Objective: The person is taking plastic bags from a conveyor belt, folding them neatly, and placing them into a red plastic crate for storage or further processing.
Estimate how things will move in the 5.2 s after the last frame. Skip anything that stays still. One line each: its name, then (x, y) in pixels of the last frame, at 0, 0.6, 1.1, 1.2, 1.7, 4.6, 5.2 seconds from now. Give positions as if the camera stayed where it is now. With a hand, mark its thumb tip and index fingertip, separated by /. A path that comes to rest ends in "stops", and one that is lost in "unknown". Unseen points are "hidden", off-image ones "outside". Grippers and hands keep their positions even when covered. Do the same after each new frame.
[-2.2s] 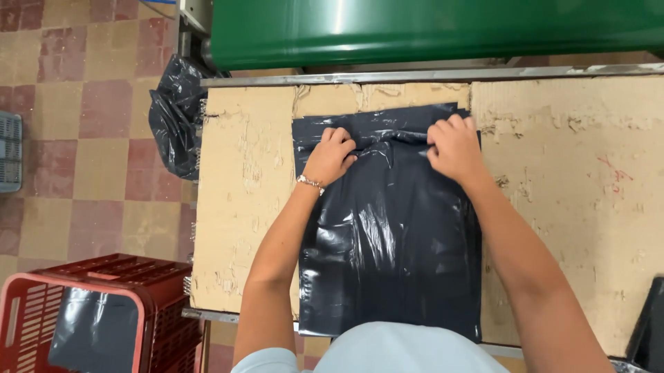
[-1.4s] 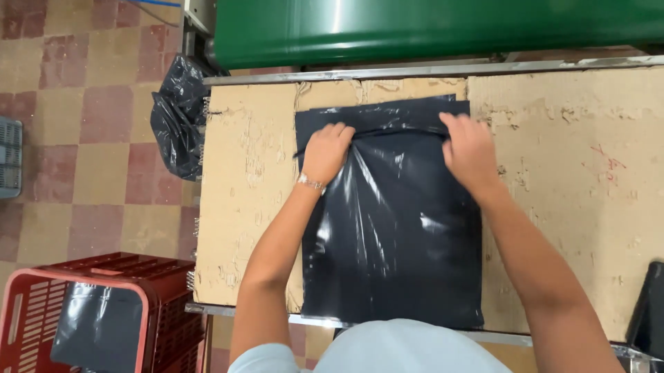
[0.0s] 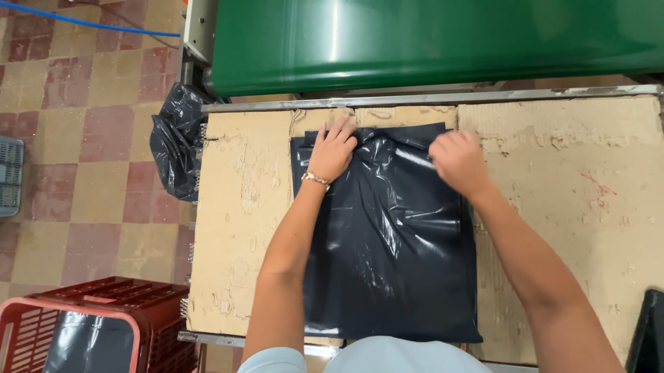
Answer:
stack of black plastic bags: (387, 234) (392, 244) (385, 234) (383, 234) (380, 236) (398, 181) (410, 211)
left hand: (351, 152)/(352, 144) (307, 275)/(319, 270) (348, 165)/(349, 154) (348, 165)/(347, 149) (336, 204)/(342, 198) (78, 247)/(78, 232) (195, 295)/(204, 273)
right hand: (434, 153)/(435, 155) (495, 299)/(498, 292) (438, 159)/(439, 154) (437, 158)/(439, 154) (461, 226)/(458, 218) outside (556, 267)/(567, 248)

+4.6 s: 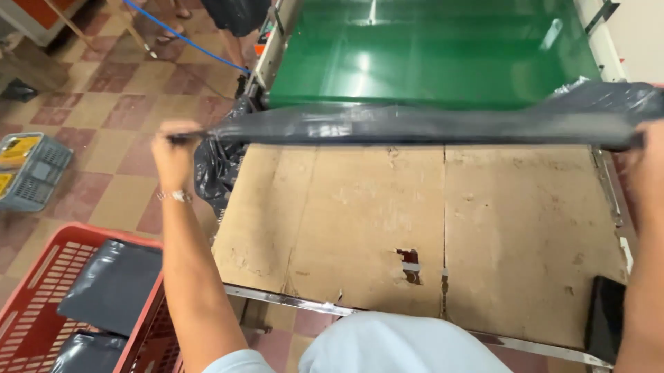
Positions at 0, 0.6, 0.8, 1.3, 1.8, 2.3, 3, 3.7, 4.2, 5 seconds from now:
stack of black plastic bags: (410, 125) (413, 192) (413, 186) (398, 186) (417, 189) (419, 189) (417, 187) (405, 187) (392, 182) (369, 187)
left hand: (190, 143)/(198, 129) (227, 242)/(238, 227) (308, 211)/(305, 197) (328, 205)/(303, 189) (332, 169)/(320, 149) (324, 166)/(309, 149) (336, 199)/(322, 177) (263, 234)/(239, 236) (257, 221)/(252, 228) (258, 212)/(257, 211)
right hand: (620, 164)/(617, 156) (531, 253)/(540, 239) (432, 217)/(436, 198) (447, 184)/(462, 167) (396, 164)/(401, 141) (350, 214)/(348, 188) (484, 211)/(497, 192) (496, 230)/(521, 212) (442, 249)/(451, 230) (291, 240)/(285, 223)

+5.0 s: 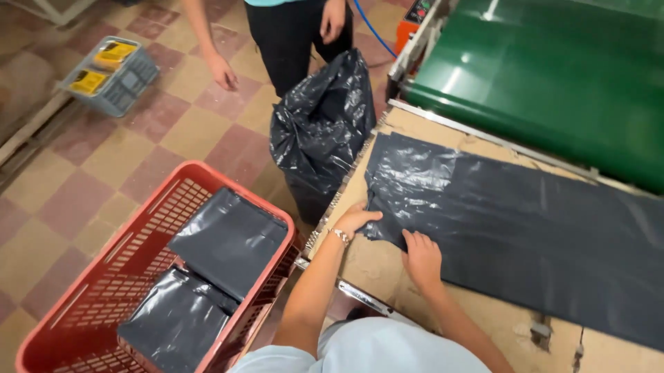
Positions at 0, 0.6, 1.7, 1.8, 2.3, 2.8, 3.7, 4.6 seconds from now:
stack of black plastic bags: (529, 233) (528, 250) (587, 291) (587, 286) (568, 280) (559, 249) (516, 286) (518, 287)
left hand: (387, 215)/(379, 210) (376, 178)/(364, 178) (492, 214)/(488, 194) (488, 209)/(481, 194) (474, 212)/(467, 204) (449, 245)/(441, 238) (456, 193)/(467, 207) (533, 281)/(532, 245)
right hand: (403, 251)/(404, 232) (395, 273)/(391, 265) outside outside outside (662, 226)/outside (589, 362)/(582, 353) (520, 273)/(547, 254)

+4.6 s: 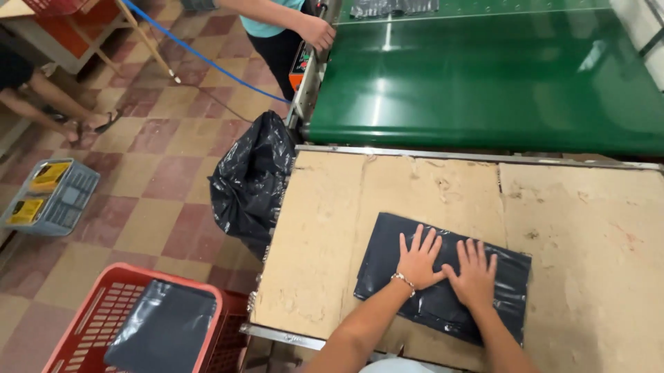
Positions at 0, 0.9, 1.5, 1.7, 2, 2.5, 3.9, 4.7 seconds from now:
stack of black plastic bags: (444, 279) (449, 272) (439, 277) (431, 290) (428, 298) (446, 299) (459, 296) (442, 304)
left hand: (450, 269)/(442, 236) (388, 304)/(382, 268) (388, 333)/(383, 326) (391, 352)/(384, 345) outside/(396, 367) (415, 249)/(414, 278) (461, 297)/(454, 260) (428, 282)/(423, 274)
right hand: (444, 264)/(459, 239) (477, 284)/(494, 263) (409, 334)/(409, 301) (409, 352)/(406, 313) (408, 347)/(402, 321) (426, 352)/(427, 331) (439, 328)/(464, 296) (471, 303)/(470, 283)

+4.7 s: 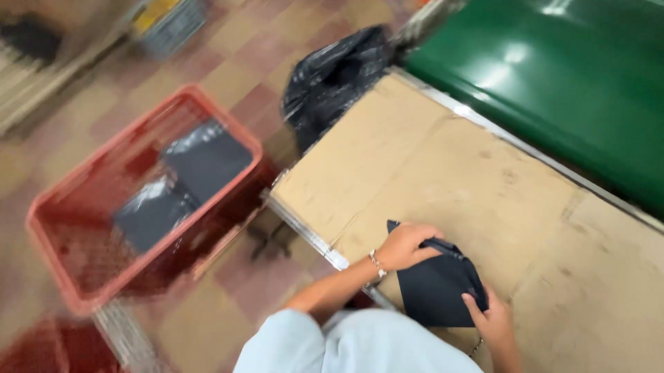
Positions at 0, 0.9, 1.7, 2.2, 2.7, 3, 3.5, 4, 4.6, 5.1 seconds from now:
stack of black plastic bags: (438, 282) (194, 160) (207, 164) (205, 165) (201, 160) (201, 148) stops
left hand: (441, 250)/(441, 242) (134, 143)/(137, 142) (177, 137)/(168, 130) (194, 144)/(171, 130) (187, 139)/(158, 114) (203, 132)/(173, 101) (398, 196)/(396, 171) (439, 239)/(441, 212) stops
right hand: (465, 296)/(476, 281) (215, 165)/(219, 154) (191, 203)/(186, 194) (166, 210)/(180, 201) (236, 191)/(236, 189) (368, 217)/(369, 211) (536, 310)/(561, 309) (502, 280)/(537, 278) stops

